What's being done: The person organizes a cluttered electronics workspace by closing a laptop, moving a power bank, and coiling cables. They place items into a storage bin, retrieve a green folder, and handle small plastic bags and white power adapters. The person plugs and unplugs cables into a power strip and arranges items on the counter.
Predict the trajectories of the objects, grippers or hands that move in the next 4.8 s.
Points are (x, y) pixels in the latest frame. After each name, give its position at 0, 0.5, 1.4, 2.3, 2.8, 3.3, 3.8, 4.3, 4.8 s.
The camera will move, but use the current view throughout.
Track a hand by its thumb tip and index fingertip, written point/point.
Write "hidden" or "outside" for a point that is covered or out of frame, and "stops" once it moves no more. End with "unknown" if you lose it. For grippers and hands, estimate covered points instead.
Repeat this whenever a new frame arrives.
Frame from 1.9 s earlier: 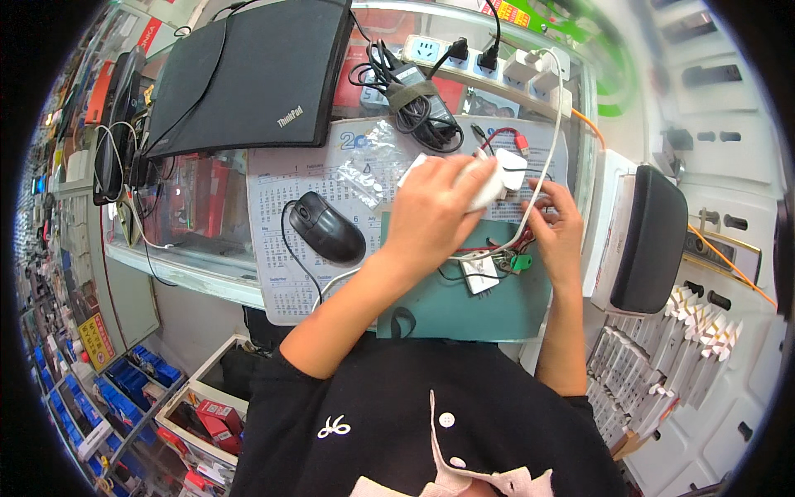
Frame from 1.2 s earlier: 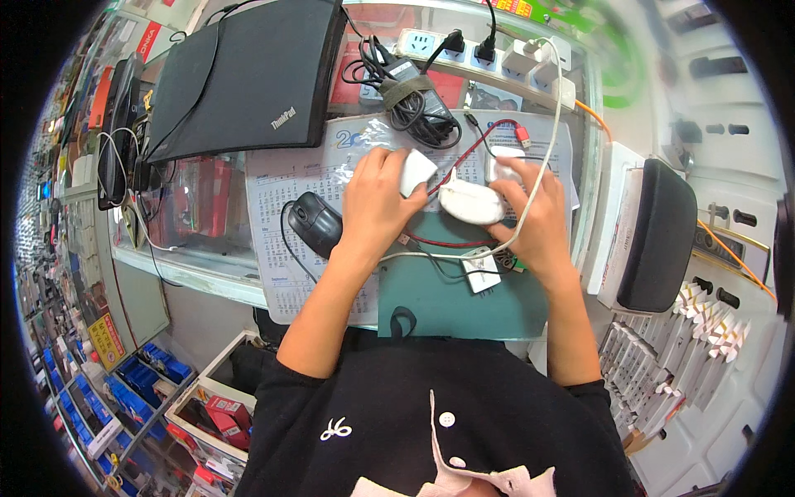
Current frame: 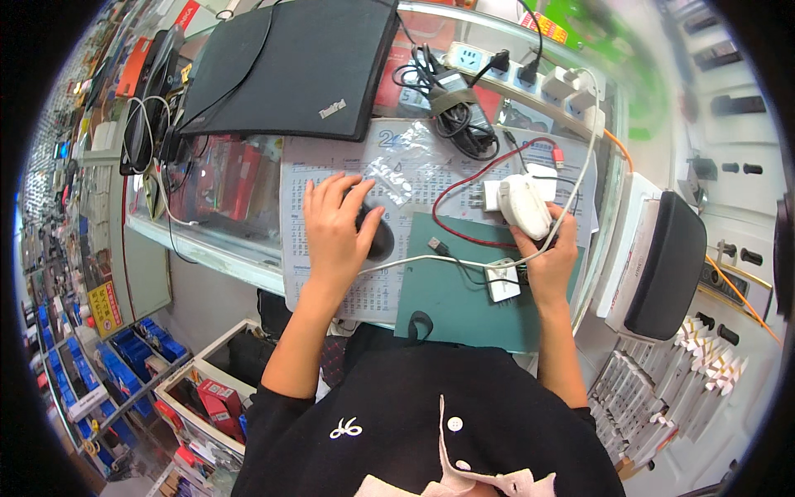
white rounded plug-in device: (525, 205) (531, 227) (549, 131) stops
black wired mouse: (375, 234) (375, 234) (375, 234) (375, 234) (351, 322) (403, 253) (435, 212) (428, 202) (428, 202)
small clear plastic bag: (400, 168) (400, 152) (387, 165) (547, 283) (632, 294) (649, 325) (563, 299) (455, 252) (473, 247)
white charging cable: (509, 263) (509, 263) (509, 263) (418, 271) (370, 341) (419, 282) (429, 270) (352, 189) (352, 189)
left hand: (379, 207)/(373, 180) (389, 175)/(390, 154) (348, 192)/(360, 176) (393, 318)/(374, 297) (307, 324)/(209, 199) unknown
right hand: (514, 230)/(545, 208) (521, 246)/(551, 222) (627, 234)/(650, 219) (560, 294)/(562, 289) (631, 315)/(636, 311) (646, 341)/(652, 339) (569, 319)/(574, 312) (447, 263)/(452, 251) (472, 249)/(474, 224)

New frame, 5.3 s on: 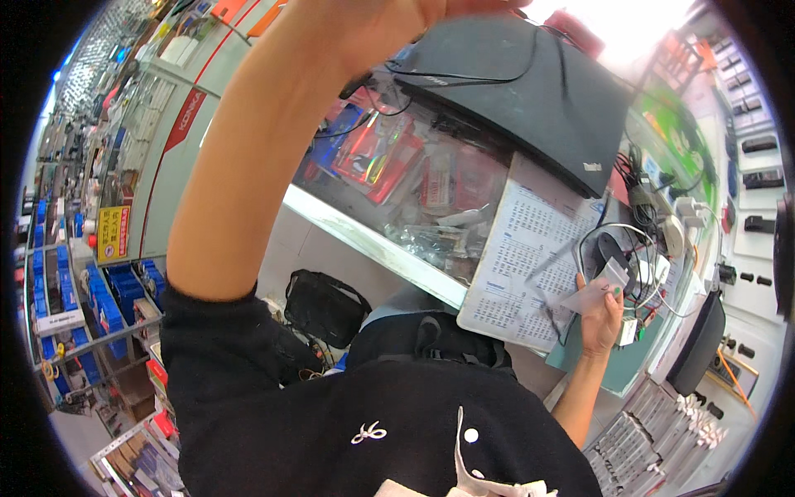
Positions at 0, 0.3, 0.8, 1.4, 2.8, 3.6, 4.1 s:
black wired mouse: (610, 255) (610, 255) (610, 255) (610, 255) (762, 367) (631, 322) (622, 239)
small clear plastic bag: (596, 290) (602, 305) (514, 352) (546, 365) (474, 235) stops
white charging cable: (615, 227) (615, 227) (615, 227) (615, 227) (615, 227) (630, 251) (619, 265)
left hand: outside (454, 47)/(444, 106) (473, 150)/(502, 163) (375, 166)/(402, 172) (274, 116)/(292, 116) (603, 266)/(612, 258) (591, 276)/(600, 257)
right hand: (607, 298)/(611, 291) (612, 314)/(614, 308) (521, 354)/(515, 349) (558, 365)/(550, 353) unknown

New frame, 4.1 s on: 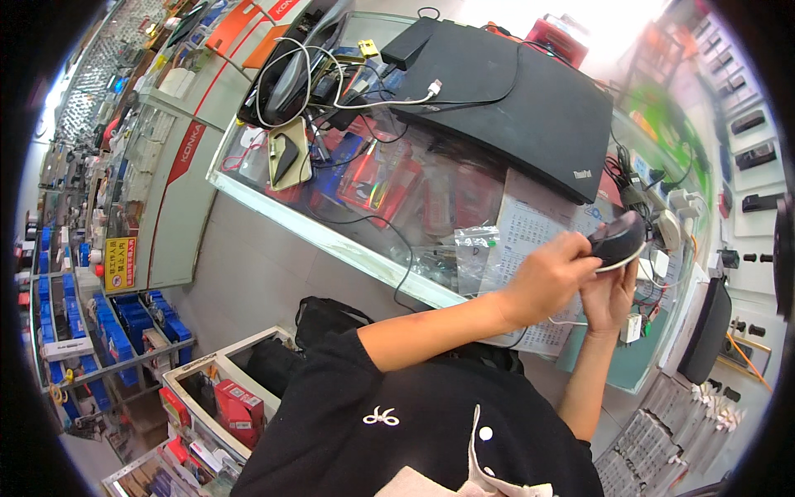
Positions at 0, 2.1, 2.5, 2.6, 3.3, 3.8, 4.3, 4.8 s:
black wired mouse: (617, 240) hidden hidden outside (751, 367) (577, 269) (569, 266) (561, 263)
small clear plastic bag: (476, 255) (464, 242) (583, 295) (617, 322) stops
white charging cable: (615, 265) (587, 232) stops
right hand: (638, 259)/(623, 225) (484, 259)/(489, 234) (589, 290)/(601, 281) (624, 306)/(650, 293) (751, 375)/(757, 338) (565, 285)/(599, 263) (516, 255)/(541, 196) (430, 220)/(443, 192)

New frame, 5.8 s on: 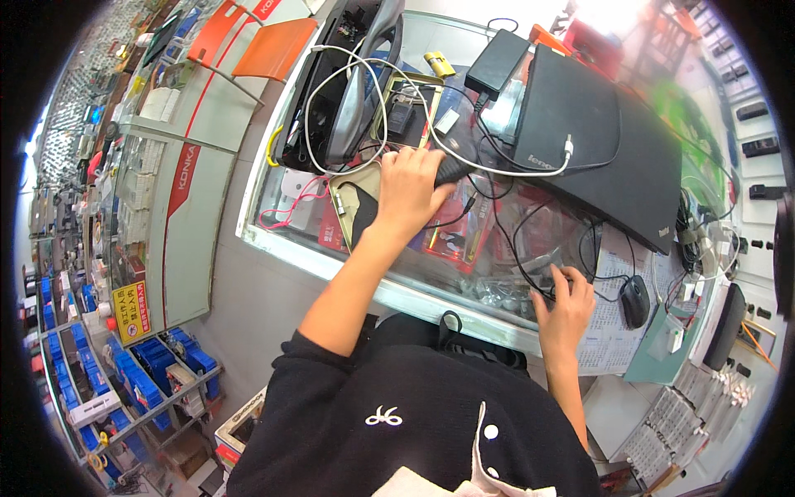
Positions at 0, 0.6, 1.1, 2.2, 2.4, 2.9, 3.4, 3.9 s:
black wall adapter with cord: (453, 165) (49, 266) hidden (576, 294) (635, 277) (708, 434) (658, 473) (617, 496)
left hand: (447, 192)/(441, 160) (74, 294)/(70, 275) unknown
right hand: (539, 295)/(554, 271) (445, 272)/(461, 194) (454, 290)/(467, 289) unknown

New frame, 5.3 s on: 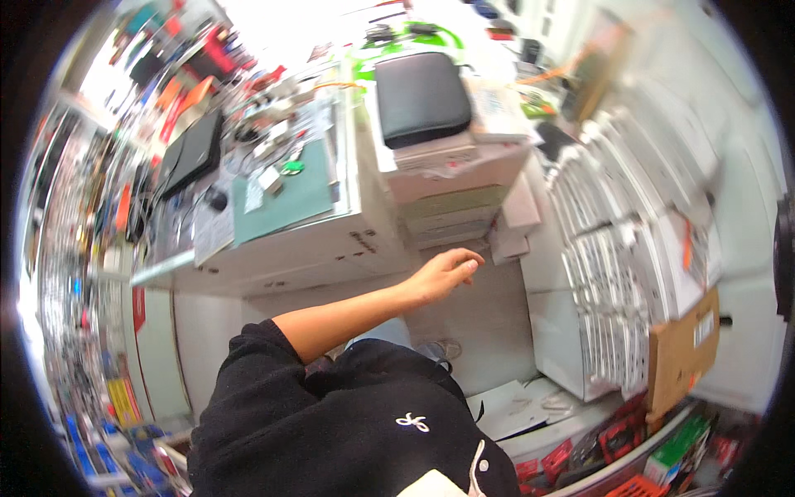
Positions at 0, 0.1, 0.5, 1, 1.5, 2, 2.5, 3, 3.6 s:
white single-port USB charger: (263, 149) (263, 149) (263, 149) (264, 149) (226, 148) (248, 185) (244, 199) (243, 168) (245, 169)
white multi-port USB charger: (270, 180) (270, 180) (270, 180) (270, 180) (270, 180) (270, 180) (264, 168) (305, 113) (314, 105)
left hand: (475, 263)/(480, 262) (436, 238)/(444, 236) (287, 166)/(285, 158) (268, 158)/(266, 152) (235, 162)/(232, 140) (256, 198)/(252, 182) (251, 214)/(249, 196) (256, 182)/(250, 165) (259, 179)/(252, 169)
right hand: outside (638, 492)/(647, 493) (653, 450)/(667, 443) (422, 185)/(422, 161) (292, 141)/(282, 125) (292, 146)/(280, 127) (271, 184)/(267, 154) (308, 127)/(312, 102) (331, 109)/(314, 96)

